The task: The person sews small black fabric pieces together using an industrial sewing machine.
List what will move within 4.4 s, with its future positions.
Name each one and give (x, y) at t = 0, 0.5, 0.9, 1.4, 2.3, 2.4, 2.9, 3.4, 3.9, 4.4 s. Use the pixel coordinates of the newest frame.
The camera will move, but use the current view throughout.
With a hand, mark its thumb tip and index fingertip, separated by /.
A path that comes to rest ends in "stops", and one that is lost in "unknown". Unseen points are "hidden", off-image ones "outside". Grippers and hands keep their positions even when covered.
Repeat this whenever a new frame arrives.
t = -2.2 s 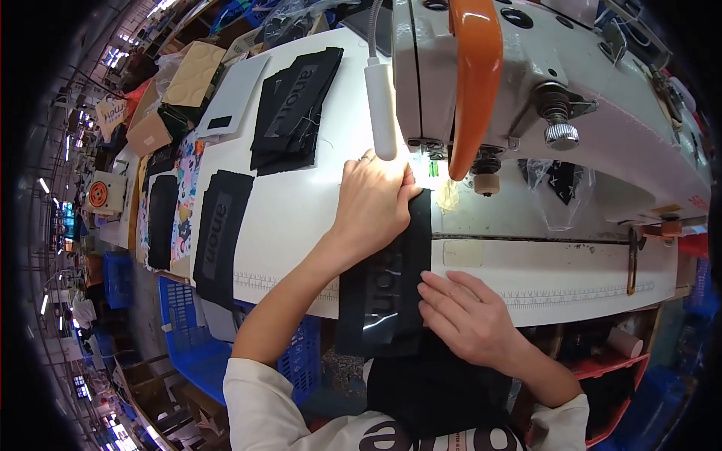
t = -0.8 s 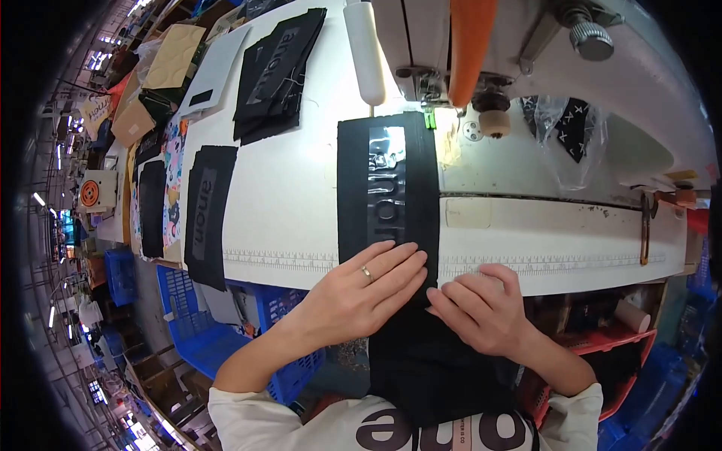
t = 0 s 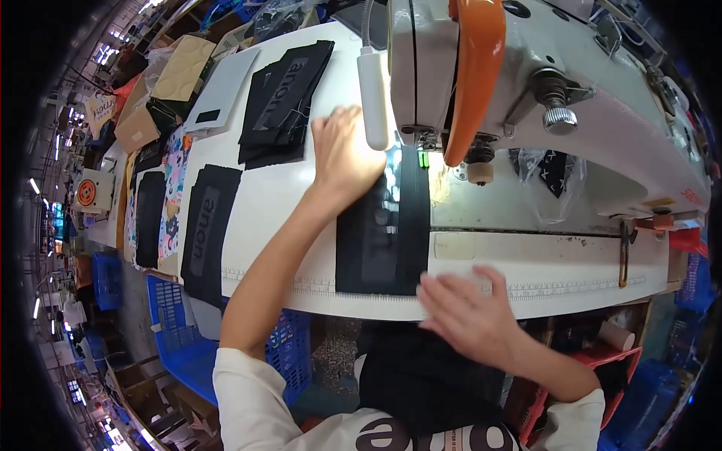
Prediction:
black fabric panel with anon logo: (384, 212) (381, 162) (361, 149) (353, 117) (281, 92) (276, 110) stops
black fabric panel with anon logo: (209, 232) (209, 232) (209, 232) (209, 232) (209, 232) (209, 232) (218, 224) (348, 257) (363, 273) (373, 272)
left hand: (383, 137)/(377, 128) (375, 73)/(374, 63) (395, 198)/(409, 174) (397, 184)/(409, 158) (253, 110)/(232, 96) (233, 164)/(220, 150) (212, 247)/(208, 246) (398, 270)/(376, 284) (412, 260)/(402, 276) (417, 269)/(402, 277)
right hand: (431, 316)/(426, 290) (423, 237)/(426, 195) (426, 237)/(426, 195) (431, 232)/(431, 196) (433, 253)/(423, 231) (409, 337)/(390, 327) (348, 322)/(344, 307) (542, 363)/(543, 361) (560, 373)/(562, 378) (553, 391)/(553, 391)

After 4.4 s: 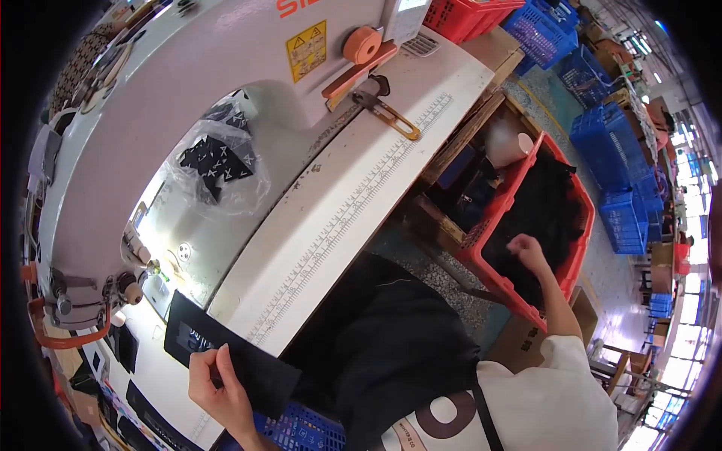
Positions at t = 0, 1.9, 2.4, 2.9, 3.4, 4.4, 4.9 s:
black fabric panel with anon logo: (231, 359) hidden (204, 369) (197, 363) (205, 360) stops
narrow black fabric strip: hidden hidden (522, 150) (227, 309) (214, 337) stops

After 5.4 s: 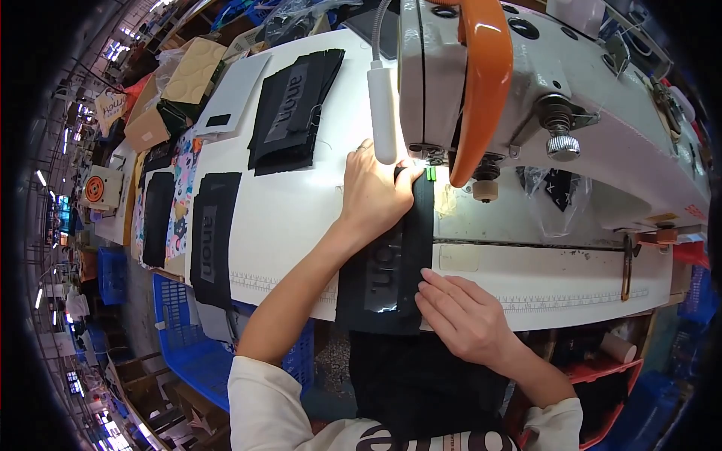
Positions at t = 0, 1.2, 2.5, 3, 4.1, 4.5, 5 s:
black fabric panel with anon logo: (385, 250) (388, 250) (386, 178) (367, 160) (304, 74) (289, 105) (289, 105)
narrow black fabric strip: (419, 248) (422, 252) (418, 183) (420, 177) hidden hidden hidden
left hand: (413, 171)/(405, 170) (398, 329)/(415, 312) (389, 88)/(383, 82) (404, 209)/(416, 192) (289, 78)/(270, 80) (226, 202)/(212, 201) (219, 253)/(215, 254)
right hand: (434, 311)/(427, 298) (430, 341)/(426, 329) (430, 253)/(428, 216) (430, 251)/(431, 209) (433, 252)/(428, 223) (436, 253)/(432, 226) (632, 327)/(637, 308)

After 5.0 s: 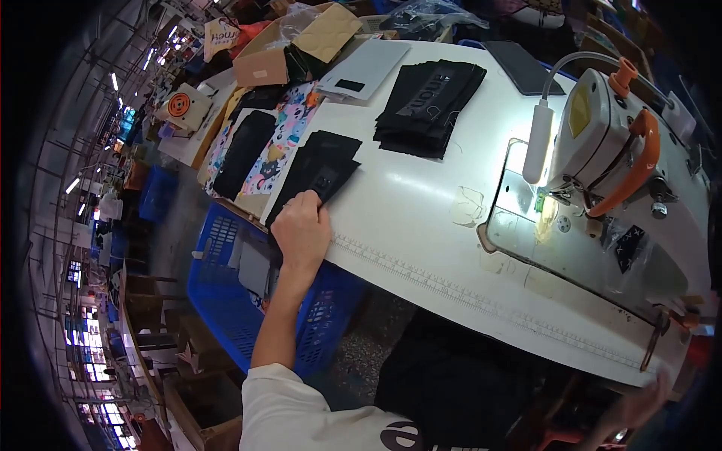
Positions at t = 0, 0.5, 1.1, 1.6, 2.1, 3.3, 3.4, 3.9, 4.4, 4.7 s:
black fabric panel with anon logo: (316, 186) (382, 220) (495, 282) (504, 265) (491, 280) (493, 258) (493, 257) (494, 254) (491, 257) (490, 260)
narrow black fabric strip: hidden hidden (630, 410) (542, 322) (514, 285) (518, 263) (518, 263) (518, 262) (514, 265) (513, 267)

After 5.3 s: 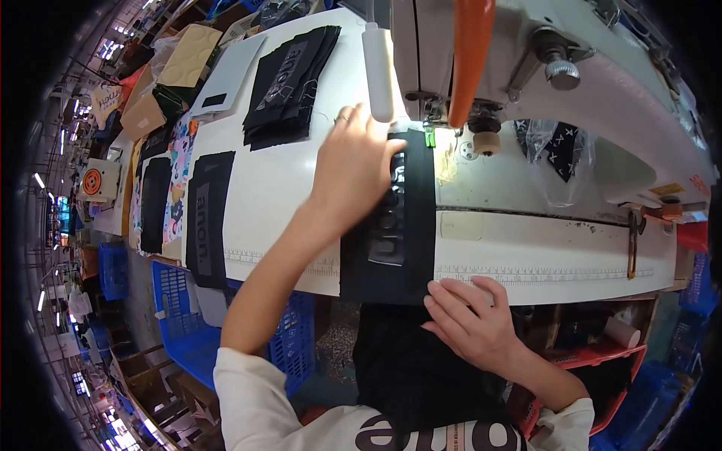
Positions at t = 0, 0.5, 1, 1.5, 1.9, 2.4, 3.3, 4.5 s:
black fabric panel with anon logo: (388, 220) (389, 142) (388, 134) (366, 126) (362, 109) (359, 100) (287, 79) (287, 79)
black fabric panel with anon logo: (208, 218) (208, 218) (208, 218) (208, 218) (208, 218) (208, 218) (208, 218) (308, 258)
narrow black fabric strip: (421, 216) (420, 149) (419, 145) (416, 139) hidden hidden hidden hidden
left hand: (389, 158)/(391, 145) (400, 62)/(392, 64) (380, 48)/(386, 54) (398, 180)/(420, 158) (399, 165)/(418, 143) (404, 156)/(410, 130) (247, 109)/(227, 101) (326, 270)/(311, 281)
right hand: (433, 325)/(433, 302) (431, 253)/(436, 199) (426, 232)/(433, 179) (424, 232)/(434, 178) (424, 228)/(434, 170) (427, 227)/(433, 174) (432, 230)/(437, 189) (448, 258)/(459, 217)

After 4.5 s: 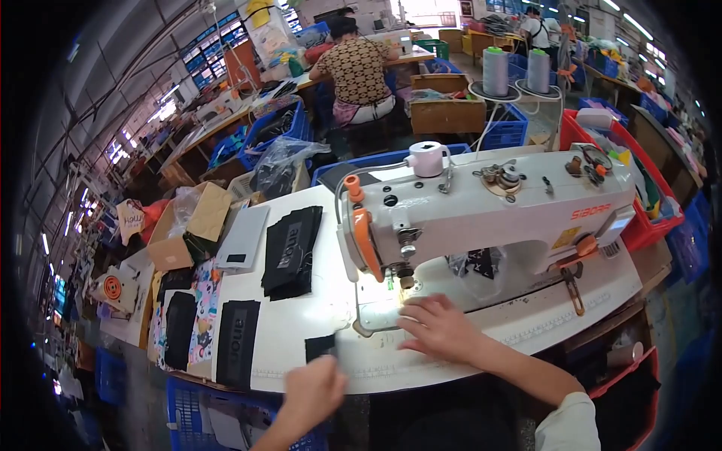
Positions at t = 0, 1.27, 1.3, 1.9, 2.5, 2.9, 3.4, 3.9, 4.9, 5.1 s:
black fabric panel with anon logo: (320, 366) (375, 371) (375, 370) (368, 359) (365, 350) (365, 350) (373, 349) (372, 349) (363, 329) (365, 326)
narrow black fabric strip: hidden hidden hidden (662, 381) (420, 370) (401, 360) (394, 351) (396, 351) (388, 331) (389, 327)
left hand: (332, 368)/(324, 376) (398, 357)/(389, 332) (398, 357)/(389, 332) (395, 349)/(388, 324) (402, 347)/(399, 332) (383, 322)/(381, 323) (384, 306)/(378, 310) (383, 303)/(373, 305) (378, 283)/(374, 287) (377, 282)/(374, 286)
right hand: (407, 351)/(405, 324) (636, 405)/(642, 406) (640, 401)/(646, 402) (652, 380)/(656, 382) (419, 365)/(417, 363) (420, 386)/(402, 367) (418, 381)/(401, 372) (420, 391)/(405, 375) (405, 360)/(397, 348) (406, 354)/(398, 343)

